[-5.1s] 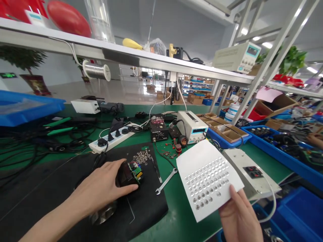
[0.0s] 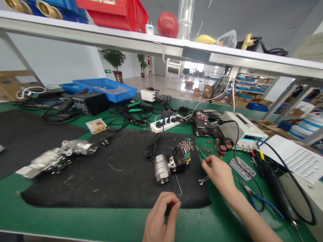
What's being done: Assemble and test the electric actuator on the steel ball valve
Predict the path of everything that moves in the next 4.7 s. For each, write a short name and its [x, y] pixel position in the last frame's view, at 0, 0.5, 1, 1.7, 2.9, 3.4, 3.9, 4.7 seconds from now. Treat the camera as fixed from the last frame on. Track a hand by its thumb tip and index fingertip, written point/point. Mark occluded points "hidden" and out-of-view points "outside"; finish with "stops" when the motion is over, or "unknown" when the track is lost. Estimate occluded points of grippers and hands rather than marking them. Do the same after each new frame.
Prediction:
steel ball valve with electric actuator: [171, 165] [171, 165] [171, 165] [171, 165] [171, 165] [173, 163] [155, 162] [158, 156]
black tweezers: [201, 159] [220, 190] [233, 219] [231, 225] hidden [241, 211] [208, 171] [182, 140]
small clear round pad: hidden hidden [188, 217] [193, 225] [193, 218] [204, 202] [187, 166] [171, 135]
left hand: [175, 203]/[178, 206] [174, 203]/[177, 205] [187, 216]/[185, 221] [195, 224]/[189, 229] [194, 218]/[189, 222] [186, 168]/[180, 143] [161, 160]/[144, 147] [157, 139]/[154, 143]
right hand: [206, 161]/[208, 164] [219, 192]/[218, 190] [216, 219]/[210, 218] [212, 224]/[208, 226] unknown

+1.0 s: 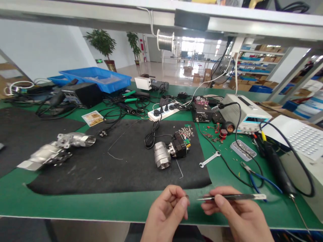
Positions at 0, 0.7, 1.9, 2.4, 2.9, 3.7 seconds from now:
steel ball valve with electric actuator: [171, 150] [171, 150] [171, 150] [172, 149] [153, 149] [156, 143]
black tweezers: [232, 197] [230, 202] hidden [240, 190] [207, 154] [181, 126]
small clear round pad: [187, 197] [192, 204] [192, 198] [203, 183] [185, 151] [169, 122]
left hand: [186, 197]/[185, 201] [193, 204]/[189, 208] [193, 199]/[188, 202] [185, 153]/[178, 129] [159, 147]/[139, 135] [152, 126]/[151, 131]
right hand: [215, 198]/[209, 197] [211, 202]/[207, 204] unknown

